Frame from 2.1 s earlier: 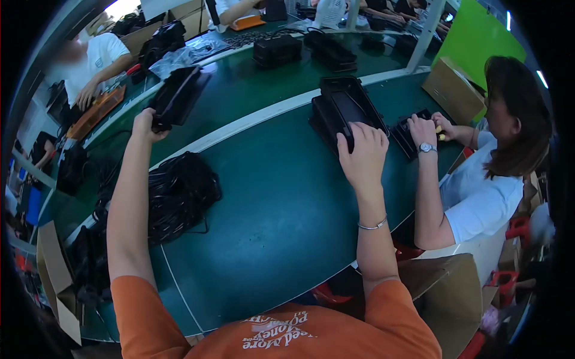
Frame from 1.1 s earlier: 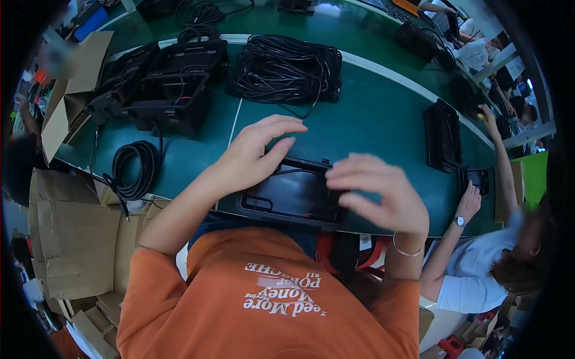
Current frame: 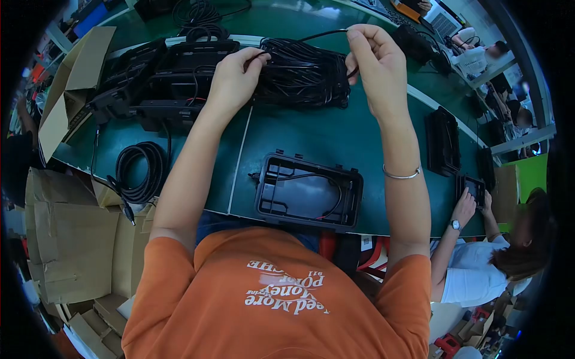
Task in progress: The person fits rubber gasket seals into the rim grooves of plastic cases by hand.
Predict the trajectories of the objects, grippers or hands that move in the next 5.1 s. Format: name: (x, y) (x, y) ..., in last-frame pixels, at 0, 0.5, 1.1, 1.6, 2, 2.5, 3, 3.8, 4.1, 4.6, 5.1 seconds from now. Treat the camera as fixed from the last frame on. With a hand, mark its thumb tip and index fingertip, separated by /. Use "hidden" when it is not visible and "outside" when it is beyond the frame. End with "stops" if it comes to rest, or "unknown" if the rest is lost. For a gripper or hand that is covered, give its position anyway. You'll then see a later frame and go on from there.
black rubber gasket loop: (307, 39) (295, 82) (338, 132) (313, 199) (313, 184) (324, 188) (306, 185) (298, 187) stops
left hand: (262, 56)/(265, 56) (265, 76)/(259, 74) (278, 117)/(288, 112) (257, 203)/(264, 191) (275, 171)/(272, 161) (268, 167)/(267, 158) (268, 159)/(261, 145) (257, 176)/(263, 163) (249, 181)/(262, 166) (239, 189)/(258, 181) (240, 183)/(261, 179)
right hand: (349, 29)/(343, 31) (324, 83)/(316, 81) (400, 154)/(395, 139) (370, 218)/(365, 210) (361, 184)/(362, 180) (379, 192)/(382, 189) (359, 172)/(361, 168) (288, 162)/(284, 151) (291, 168)/(274, 154) (284, 178)/(267, 164) (268, 219)/(267, 208)

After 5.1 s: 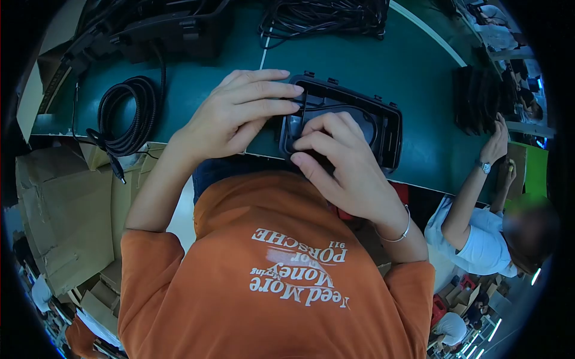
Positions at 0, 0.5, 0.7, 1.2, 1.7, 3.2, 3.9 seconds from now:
black plastic case: (341, 124) (342, 124) (343, 124) (342, 123) (340, 125) (323, 122) (320, 125)
left hand: (262, 113)/(293, 107) (254, 128)/(291, 124) (273, 154)/(289, 140) (275, 155)/(288, 145) (280, 153)/(307, 151) (348, 181)/(373, 164) (357, 177)/(377, 164)
right hand: (302, 159)/(300, 145) (295, 160)/(298, 145) (308, 164)/(304, 147) (314, 166)/(311, 152) (341, 174)/(326, 155) (388, 171)/(379, 162) (393, 140)/(386, 121)

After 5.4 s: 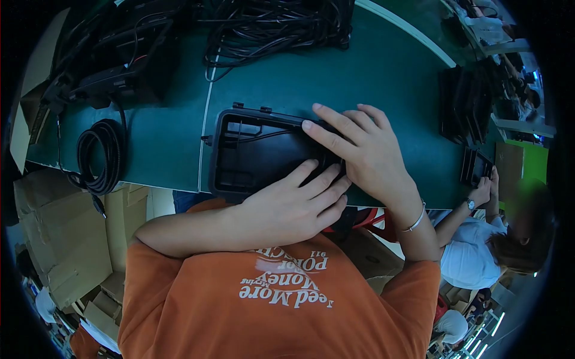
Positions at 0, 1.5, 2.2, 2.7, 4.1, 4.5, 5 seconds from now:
black plastic case: (277, 157) (270, 156) (266, 157) (266, 156) outside outside outside
black plastic case: hidden hidden hidden hidden (492, 99) (307, 155) (300, 155)
left hand: (319, 217)/(337, 199) (221, 143)/(222, 103) (222, 143)/(222, 102) (225, 144)/(224, 104) outside (262, 186)/(281, 169) (239, 38)/(248, 18)
right hand: (344, 144)/(311, 125) (307, 138)/(272, 115) (292, 132)/(251, 111) (267, 133)/(230, 115) (473, 126)/(483, 121) (341, 208)/(328, 189) (293, 27)/(293, 3)

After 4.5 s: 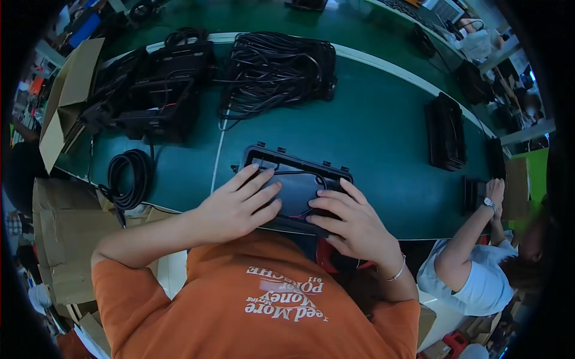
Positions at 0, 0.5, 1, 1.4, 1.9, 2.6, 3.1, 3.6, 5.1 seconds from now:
black rubber gasket loop: hidden hidden (288, 45) (275, 46) (289, 100) (284, 147) (409, 200) (384, 159) (264, 229)
left hand: (258, 216)/(274, 203) (240, 97)/(245, 81) (249, 76)/(248, 67) (247, 27)/(257, 26) (251, 117)/(253, 104) (282, 70)/(290, 56) (274, 48)/(274, 42) (340, 112)/(345, 116) (189, 212)/(191, 205)
right hand: (328, 238)/(313, 219) (282, 86)/(280, 65) (335, 24)/(331, 29) (290, 66)/(295, 58) (324, 100)/(330, 105) (301, 179)/(304, 178) (480, 115)/(438, 100) (491, 94)/(466, 64) (348, 258)/(349, 238)

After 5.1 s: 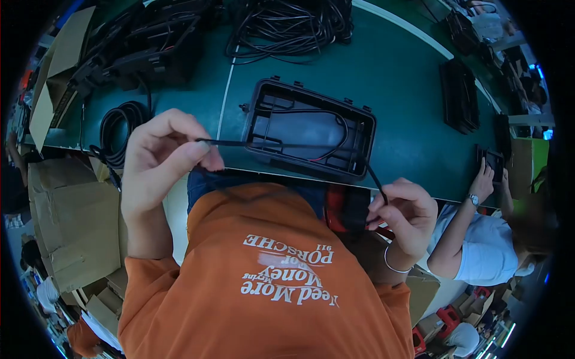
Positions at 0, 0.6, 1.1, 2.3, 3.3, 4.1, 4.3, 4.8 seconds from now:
black rubber gasket loop: (292, 166) (319, 119) (313, 123) (300, 125) stops
left hand: (199, 149)/(202, 140) (294, 85)/(296, 83) (268, 91)/(264, 87) (256, 122)/(257, 108) (254, 123)/(257, 110) (235, 116)/(260, 102) (233, 113)/(261, 102) (228, 123)/(255, 116)
right hand: (380, 205)/(383, 181) (354, 120)/(360, 94) (364, 126)/(370, 115) (286, 86)/(287, 79) (264, 85)/(266, 89) (266, 84)/(262, 85) (274, 72)/(270, 65) (273, 151)/(273, 141)

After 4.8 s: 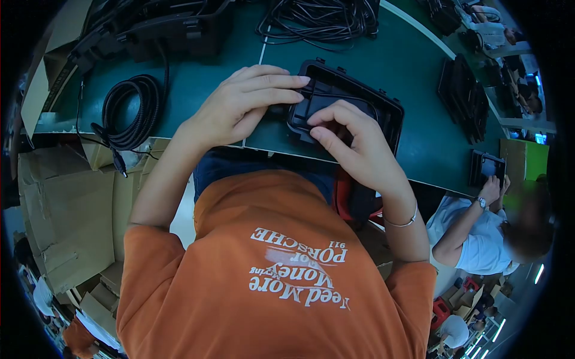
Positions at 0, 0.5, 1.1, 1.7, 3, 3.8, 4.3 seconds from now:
left hand: (264, 102)/(298, 97) (269, 120)/(294, 115) (271, 134)/(297, 125) (297, 151)/(323, 138) (350, 172)/(377, 159) (358, 172)/(383, 162) (364, 174)/(380, 162)
right hand: (316, 133)/(314, 124) (316, 139)/(316, 127) (359, 157)/(356, 144) (373, 166)/(373, 155) (389, 174)/(387, 160) (394, 158)/(389, 141) (398, 139)/(395, 119)

